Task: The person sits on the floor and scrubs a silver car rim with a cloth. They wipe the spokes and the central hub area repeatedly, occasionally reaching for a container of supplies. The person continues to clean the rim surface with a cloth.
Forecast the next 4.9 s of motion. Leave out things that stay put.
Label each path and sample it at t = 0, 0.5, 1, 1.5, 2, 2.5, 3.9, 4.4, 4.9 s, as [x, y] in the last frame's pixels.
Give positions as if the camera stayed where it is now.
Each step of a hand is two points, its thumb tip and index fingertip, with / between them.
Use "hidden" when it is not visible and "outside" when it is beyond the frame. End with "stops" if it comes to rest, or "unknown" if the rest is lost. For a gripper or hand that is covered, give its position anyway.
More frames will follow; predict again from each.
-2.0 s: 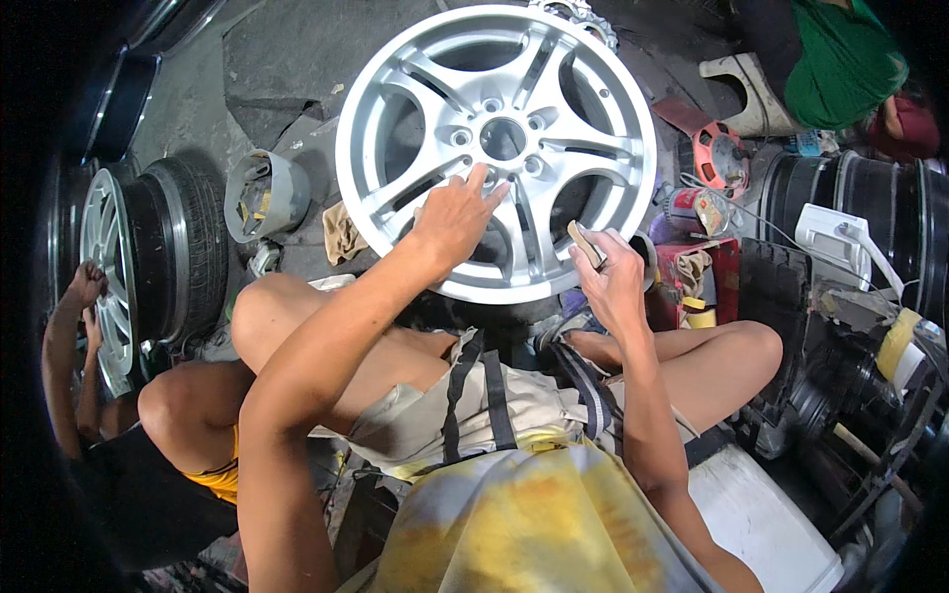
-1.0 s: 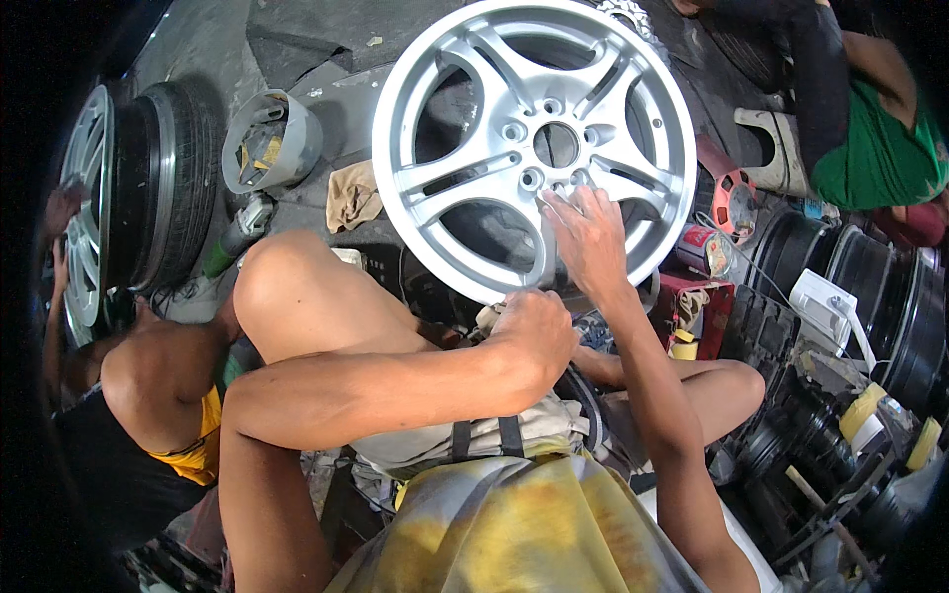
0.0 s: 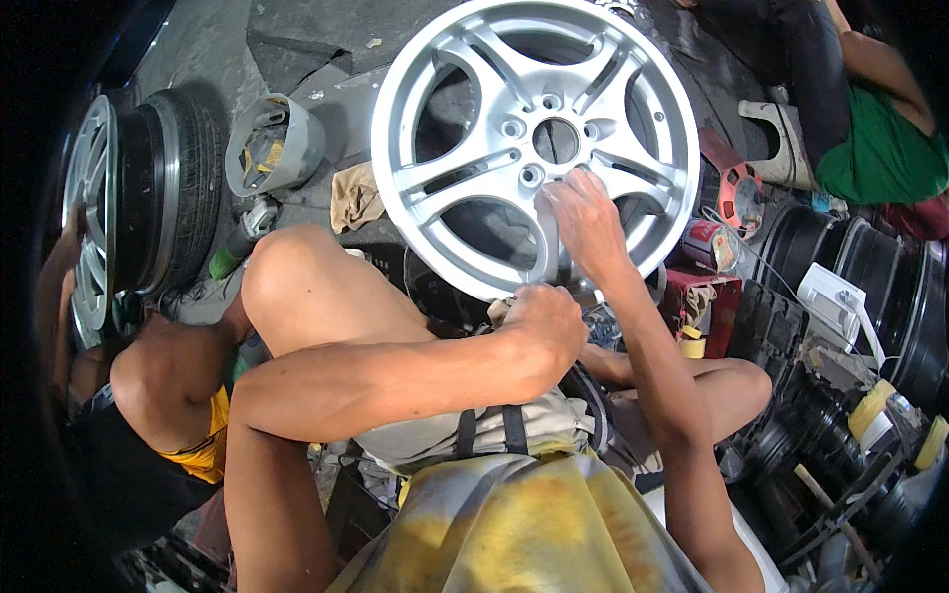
small beige wiping cloth: [501, 310] [506, 308] [510, 307] [513, 309] [507, 305] hidden hidden [486, 278] [492, 284]
left hand: [534, 347]/[540, 336] [534, 352]/[543, 338] [536, 355]/[547, 339] [538, 355]/[549, 338] [536, 348]/[547, 330] [556, 290]/[550, 274] [487, 225]/[488, 224] [519, 330]/[525, 313] [525, 336]/[531, 323]

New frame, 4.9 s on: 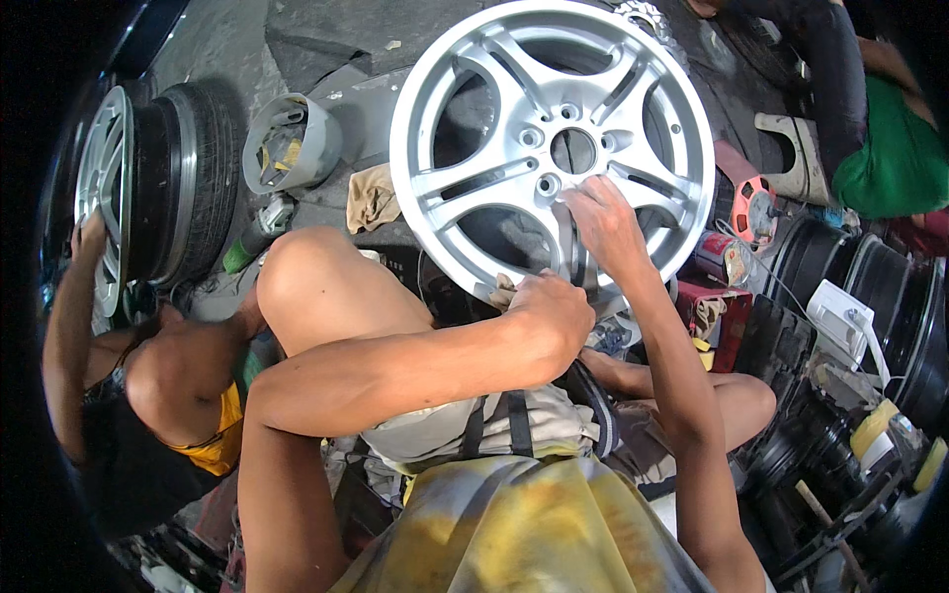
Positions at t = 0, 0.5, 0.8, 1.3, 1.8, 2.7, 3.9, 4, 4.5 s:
small beige wiping cloth: [504, 291] [508, 290] [503, 296] [510, 292] [521, 284] [535, 185] [539, 59] [541, 33] [571, 37]
left hand: [534, 343]/[540, 331] [542, 340]/[546, 328] [542, 338]/[547, 330] [552, 332]/[555, 327] [555, 328]/[560, 320] [550, 233]/[559, 208] [574, 85]/[566, 70] [578, 46]/[563, 41] [590, 45]/[579, 33]
right hand: [578, 210]/[570, 197] [579, 209]/[570, 197] [578, 213]/[568, 201] [579, 211]/[570, 198] [576, 210]/[567, 197] [651, 253]/[661, 242] [609, 243]/[613, 214] [591, 218]/[587, 201] [601, 240]/[597, 231]

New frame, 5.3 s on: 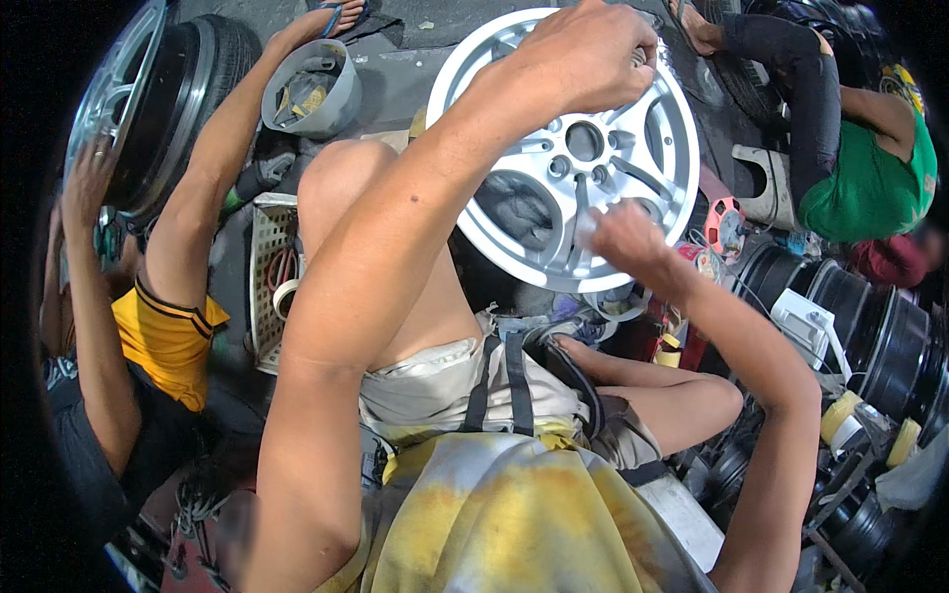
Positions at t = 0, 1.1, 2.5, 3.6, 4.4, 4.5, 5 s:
small beige wiping cloth: [641, 56] [631, 50] [596, 80] [552, 170] [568, 157] [567, 165] [563, 176]
folded tan sandpaper piece: hidden hidden hidden [555, 197] [596, 234] [601, 239] [626, 264]
left hand: [650, 65]/[645, 54] [646, 62]/[645, 49] [628, 100]/[604, 89] [534, 162]/[546, 159] [562, 152]/[565, 147] [561, 160]/[568, 155] [548, 220]/[552, 212]
right hand: [598, 240]/[591, 234] [585, 202]/[591, 191] [559, 254]/[557, 264] [547, 218]/[543, 220] [551, 187]/[546, 192] [548, 202]/[543, 209] [628, 273]/[613, 278]

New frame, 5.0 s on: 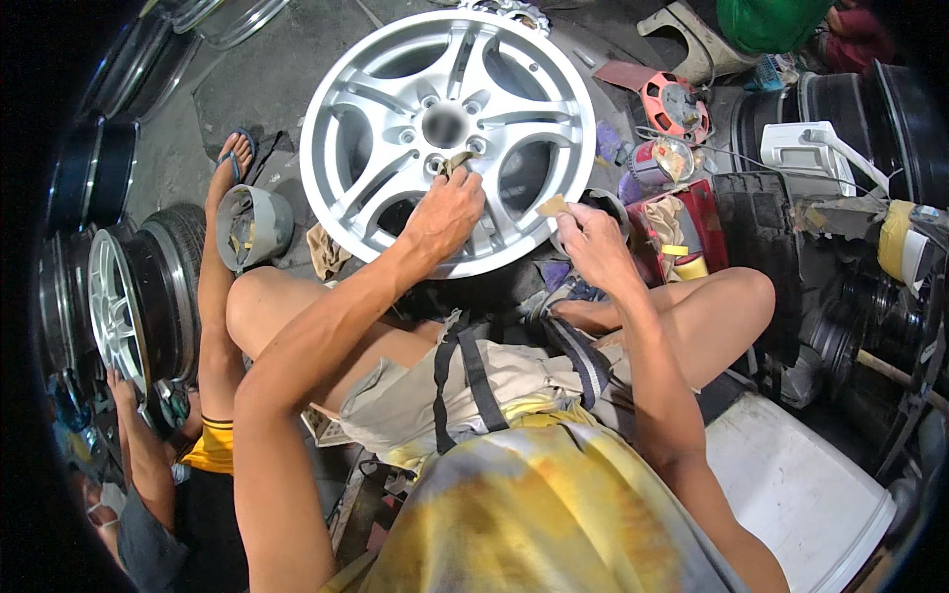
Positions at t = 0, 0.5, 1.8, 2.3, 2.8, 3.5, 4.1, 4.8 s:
small beige wiping cloth: [455, 166] [475, 241] hidden hidden [441, 162] [441, 158] [433, 138] [443, 135]
folded tan sandpaper piece: [553, 206] [520, 221] hidden [525, 210] hidden hidden hidden hidden
left hand: [467, 210]/[468, 201] [472, 258]/[471, 254] [435, 186]/[430, 190] [440, 178]/[438, 179] [460, 205]/[472, 186] [469, 193]/[473, 182] [458, 168]/[463, 169] [459, 170]/[464, 168]
right hand: [556, 214]/[553, 226] [520, 241]/[518, 227] [496, 238]/[507, 241] [533, 209]/[535, 211] [498, 244]/[510, 244] [507, 251]/[517, 245] [528, 227]/[520, 223] [519, 225]/[521, 221]

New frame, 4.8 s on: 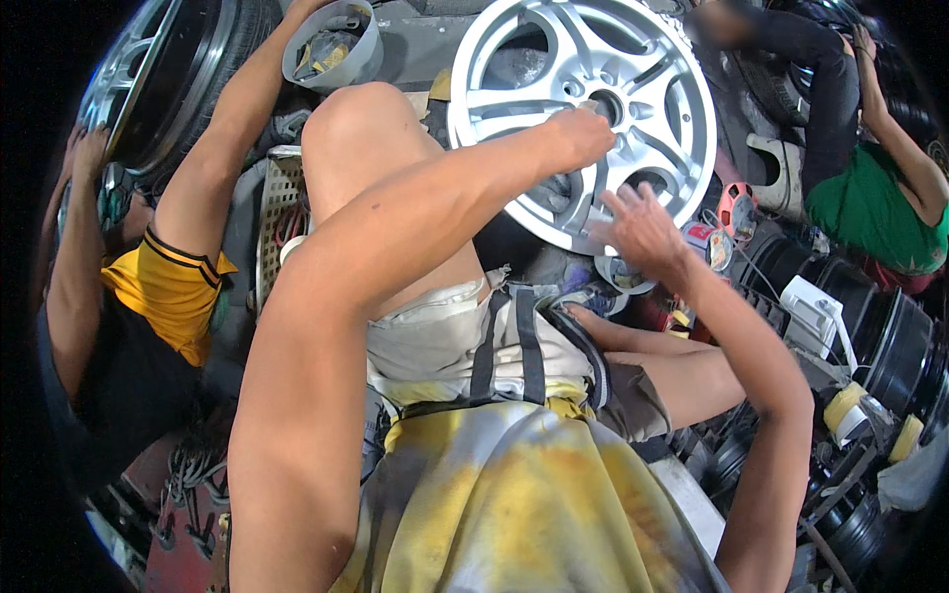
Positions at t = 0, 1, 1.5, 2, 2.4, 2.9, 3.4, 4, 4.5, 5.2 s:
small beige wiping cloth: [592, 110] [578, 133] [576, 185] [578, 131] [557, 186] [558, 181] [577, 142] [603, 168] [604, 161] [563, 206]
left hand: [584, 147]/[585, 147] [584, 183]/[592, 161] [552, 223]/[572, 220] [561, 160]/[584, 152] [534, 213]/[539, 209] [543, 189]/[543, 195] [564, 119]/[575, 124] [619, 136]/[623, 139] [607, 157]/[619, 142] [567, 207]/[556, 186]
right hand: [603, 227]/[602, 223] [676, 235]/[668, 224] [673, 257]/[665, 258] [686, 258]/[674, 250] [677, 260]/[668, 258] [680, 267]/[669, 264] [682, 269]/[670, 269] [683, 259]/[673, 258] [683, 265]/[672, 267] [677, 268]/[667, 271]

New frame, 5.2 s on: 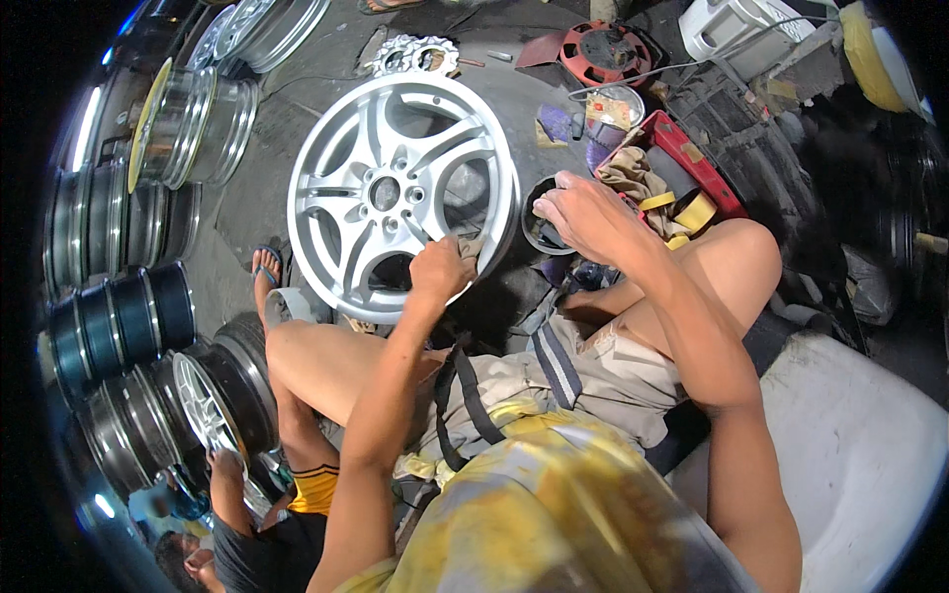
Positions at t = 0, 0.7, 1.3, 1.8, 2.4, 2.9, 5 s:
silver five-double-spoke car rim: [394, 196] [394, 196] [394, 196] [394, 196] [404, 191] [416, 178] [408, 186]
small beige wiping cloth: [467, 255] [422, 240] [408, 155] [466, 148] [363, 311] [321, 241] [359, 265]
folded tan sandpaper piece: [540, 211] [540, 209] [540, 206] [523, 173] [445, 124] [503, 180] [451, 203]
left hand: [465, 256]/[450, 250] [431, 249]/[423, 227] [441, 169]/[432, 160] [435, 140]/[444, 135] [375, 291]/[379, 300] [298, 216]/[302, 210] [391, 251]/[382, 235]
right hand: [546, 203]/[558, 209] [541, 199]/[556, 205] [544, 198]/[555, 203] [534, 169]/[533, 170] [442, 122]/[448, 118] [491, 184]/[500, 193] [451, 208]/[454, 196]

